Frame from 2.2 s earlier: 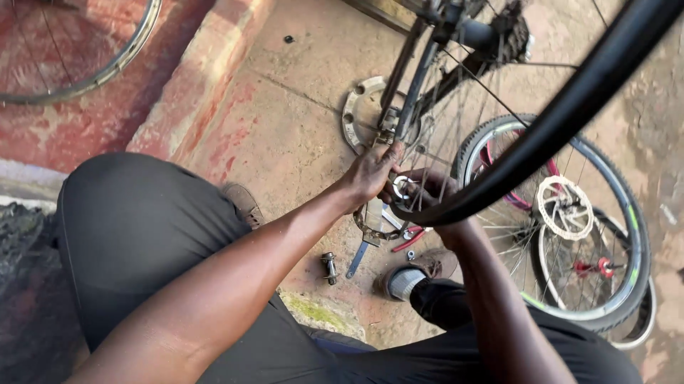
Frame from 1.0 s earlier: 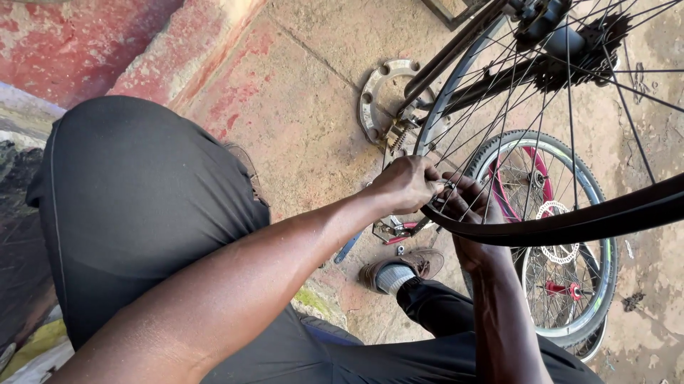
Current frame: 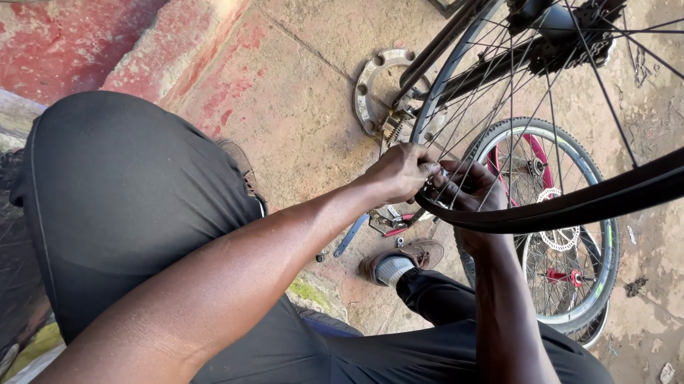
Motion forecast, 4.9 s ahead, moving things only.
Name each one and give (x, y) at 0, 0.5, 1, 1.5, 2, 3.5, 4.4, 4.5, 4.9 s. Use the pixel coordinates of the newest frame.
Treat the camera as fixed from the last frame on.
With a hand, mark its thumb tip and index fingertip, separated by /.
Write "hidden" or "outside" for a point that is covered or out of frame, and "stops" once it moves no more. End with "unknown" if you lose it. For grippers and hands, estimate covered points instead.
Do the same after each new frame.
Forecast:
left hand: (430, 159)/(428, 168) (440, 161)/(427, 169) (440, 161)/(428, 164) (447, 155)/(429, 163) (436, 167)/(426, 165) (432, 170)/(431, 167) (443, 163)/(433, 167) (444, 163)/(432, 167) (443, 157)/(430, 162)

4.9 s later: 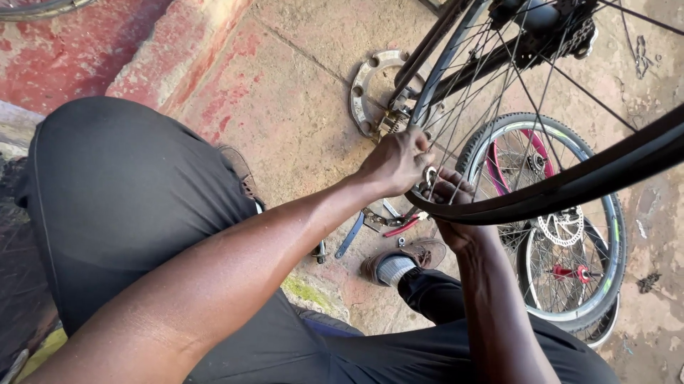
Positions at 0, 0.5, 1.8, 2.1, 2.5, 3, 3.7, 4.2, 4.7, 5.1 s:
left hand: (434, 156)/(422, 162) (437, 152)/(429, 162) (444, 151)/(428, 157) (448, 154)/(431, 157) (446, 152)/(429, 156) (447, 146)/(428, 153) (424, 158)/(420, 163) (432, 159)/(415, 171) (435, 162)/(413, 173) (439, 164)/(416, 174)
right hand: (435, 177)/(437, 171) (428, 165)/(433, 161) (433, 166)/(432, 163) (429, 169)/(430, 167) (417, 167)/(433, 170) (431, 172)/(431, 166) (440, 177)/(440, 173) (433, 175)/(436, 165) stops

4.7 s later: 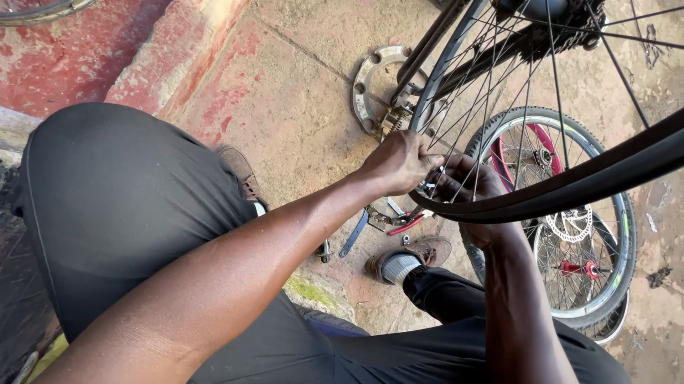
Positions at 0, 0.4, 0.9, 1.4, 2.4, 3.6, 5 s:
black tireless bicycle wheel: (543, 64) (543, 67) (505, 82) (472, 45) (469, 53) (466, 46) (464, 50)
round silver spoke wrench: (434, 177) (434, 183) (433, 174) (432, 165) (451, 173) (443, 166) (444, 175)
left hand: (442, 160)/(420, 171) (447, 161)/(422, 172) (437, 169)/(445, 161) (442, 174)/(454, 165) (442, 169)/(448, 162) (437, 172)/(438, 166) (436, 173)/(432, 169)
right hand: (434, 173)/(438, 166) (439, 170)/(443, 168) (446, 180)/(445, 164) (433, 167)/(434, 158) (455, 172)/(450, 164) (445, 171)/(445, 166) (450, 174)/(445, 161)

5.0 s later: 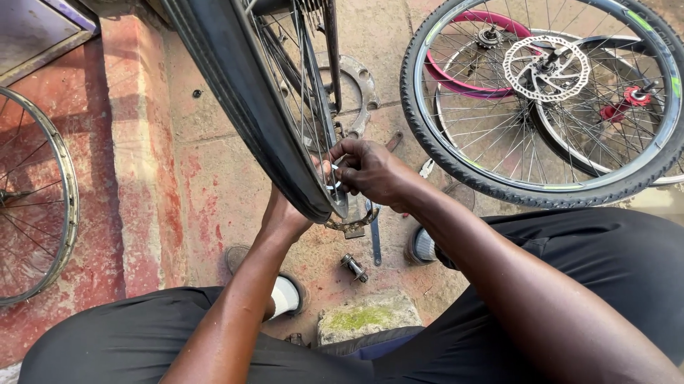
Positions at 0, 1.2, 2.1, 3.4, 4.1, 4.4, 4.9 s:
black tireless bicycle wheel: (262, 75) (259, 74) (283, 71) (275, 74) (307, 57) (305, 39) (309, 36)
round silver spoke wrench: (336, 176) (328, 176) (342, 163) (337, 173) hidden hidden hidden
left hand: (339, 173)/(339, 168) (339, 168)/(337, 168) (341, 168)/(336, 170) (332, 161)/(325, 169) (316, 153)/(314, 164) (308, 168)/(322, 161) (318, 165)/(331, 174)
right hand: (338, 172)/(328, 165) (335, 172)/(338, 166) (344, 160)/(341, 153) (338, 173)/(333, 173) (337, 177)/(330, 173) (323, 175)/(316, 176) (330, 145)/(324, 146)

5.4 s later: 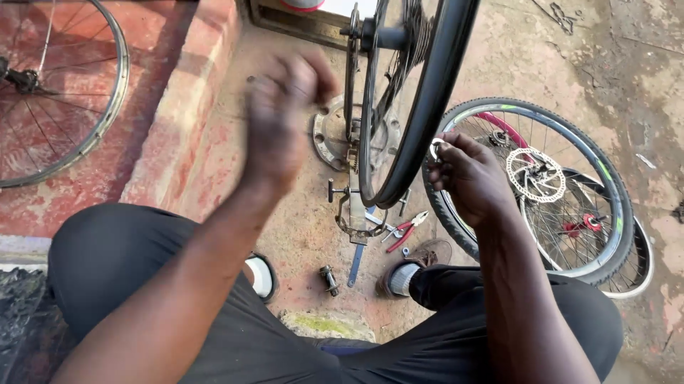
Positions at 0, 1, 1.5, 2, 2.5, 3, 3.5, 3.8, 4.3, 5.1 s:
left hand: (295, 65)/(326, 79) (348, 142)/(348, 143) (326, 116)/(336, 132) (344, 132)/(347, 145) (361, 142)/(372, 168) (386, 157)/(377, 174) (385, 152)/(376, 168) (343, 118)/(356, 137) (344, 110)/(354, 137) (389, 155)/(379, 159)
right hand: (445, 145)/(436, 140) (378, 185)/(401, 181) (414, 139)/(415, 155) (392, 208)/(405, 198) (376, 201)/(390, 209) (371, 203)/(389, 211) (369, 202)/(382, 210) (438, 99)/(443, 129) (409, 211)/(406, 212) (370, 209)/(379, 216)

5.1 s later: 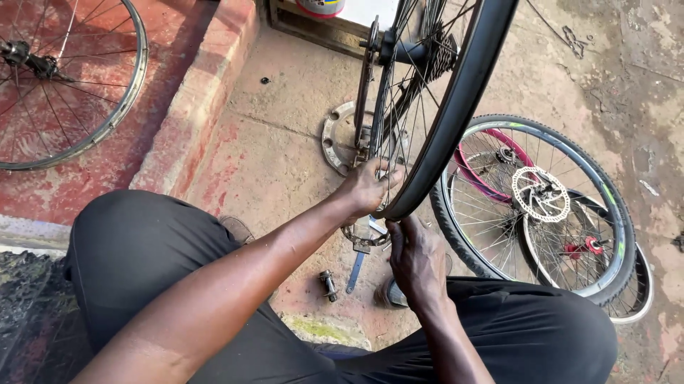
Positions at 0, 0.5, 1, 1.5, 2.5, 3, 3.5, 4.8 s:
black tireless bicycle wheel: (438, 87) (451, 70) (417, 84) (436, 85) (435, 94) (433, 96) (433, 97) (427, 98)
left hand: (405, 167)/(392, 169) (395, 174)/(386, 179) outside/(328, 4) (364, 141)/(360, 152) (370, 149)/(368, 161) (369, 144)/(368, 159) (375, 143)/(369, 164) (380, 160)/(378, 176)
right hand: (387, 219)/(394, 225) (418, 189)/(413, 194) (465, 174)/(458, 182) (393, 228)/(432, 220) (389, 226)/(422, 224) (388, 225)/(421, 226) (388, 226)/(419, 227) (391, 237)/(414, 232)

